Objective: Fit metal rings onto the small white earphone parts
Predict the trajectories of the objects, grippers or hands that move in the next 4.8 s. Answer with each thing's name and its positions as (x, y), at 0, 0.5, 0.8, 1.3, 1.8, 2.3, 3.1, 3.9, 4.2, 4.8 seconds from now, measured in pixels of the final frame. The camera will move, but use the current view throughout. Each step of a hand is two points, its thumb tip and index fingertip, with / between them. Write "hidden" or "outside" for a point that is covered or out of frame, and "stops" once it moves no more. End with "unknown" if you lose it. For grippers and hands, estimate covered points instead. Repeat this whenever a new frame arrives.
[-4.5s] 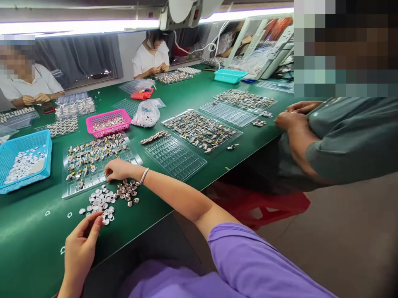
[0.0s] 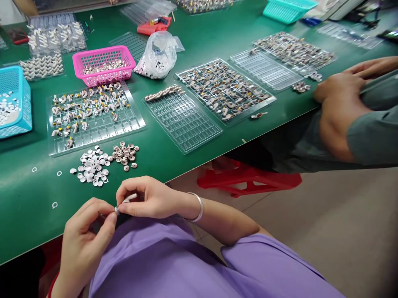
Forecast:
white earphone with open housing: (122, 204) (120, 204) (119, 204) (119, 209) (127, 196) (128, 195) (119, 204) (121, 204) (123, 205) (124, 206)
small thin ring: hidden hidden (115, 209) (111, 214) (114, 221) stops
small thin ring: hidden hidden hidden hidden hidden hidden (102, 191) (115, 208) (117, 209) (118, 211)
left hand: (112, 213)/(115, 223) (110, 212)/(112, 220) (110, 213)/(112, 220) (104, 211)/(104, 220) (65, 174)/(68, 172) (72, 174)/(74, 173) (109, 197)/(101, 187) (117, 212)/(115, 204) (118, 214)/(117, 206) (118, 215)/(120, 207)
right hand: (118, 214)/(122, 209) (114, 217)/(120, 207) (110, 220)/(119, 207) (115, 217)/(118, 214) (123, 200)/(127, 199) (123, 200)/(127, 198) (118, 208)/(122, 209) (122, 207)/(127, 208) (120, 211)/(126, 208) (123, 210)/(129, 209)

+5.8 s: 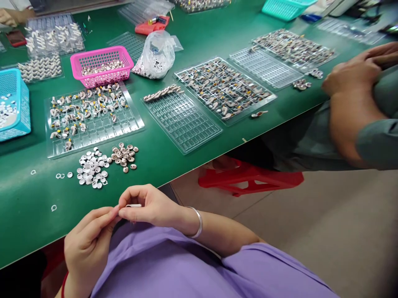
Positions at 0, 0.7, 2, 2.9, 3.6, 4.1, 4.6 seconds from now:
white earphone with open housing: (126, 208) (126, 212) (135, 193) (137, 180) (130, 197) stops
small thin ring: hidden (121, 213) (132, 192) (125, 178) (125, 199) stops
left hand: (113, 218)/(122, 212) (116, 222)/(107, 212) (128, 198)/(128, 194) (130, 182)/(125, 179) (125, 206)/(123, 195) (124, 206)/(123, 197) (124, 207)/(121, 198)
right hand: (115, 219)/(120, 210) (122, 219)/(122, 213) (135, 194)/(137, 194) (139, 180)/(140, 181) (131, 198)/(135, 200) (129, 198)/(133, 201) (128, 200)/(132, 202)

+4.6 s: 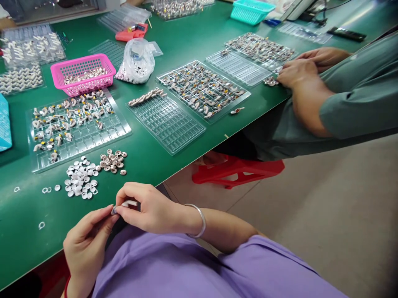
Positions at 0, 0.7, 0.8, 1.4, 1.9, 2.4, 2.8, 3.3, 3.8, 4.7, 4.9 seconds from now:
white earphone with open housing: (119, 208) (121, 209) (120, 210) (116, 211) (116, 211) (114, 220) (117, 222) stops
left hand: (115, 218)/(111, 209) (113, 222)/(114, 216) (113, 223)/(114, 219) (113, 217)/(107, 209) (115, 218)/(110, 209) (115, 223)/(111, 213) (116, 225)/(113, 216) (115, 225)/(114, 220) (113, 224)/(113, 212) (113, 230)/(114, 222) (113, 227)/(110, 225)
right hand: (117, 211)/(122, 213) (115, 218)/(118, 210) (114, 221)/(116, 213) (114, 216)/(115, 212) (110, 217)/(114, 214) (113, 221)/(115, 222) (116, 226)/(112, 225) (112, 233)/(115, 226) (126, 221)/(117, 219) (130, 228)/(119, 218) (128, 228)/(120, 216)

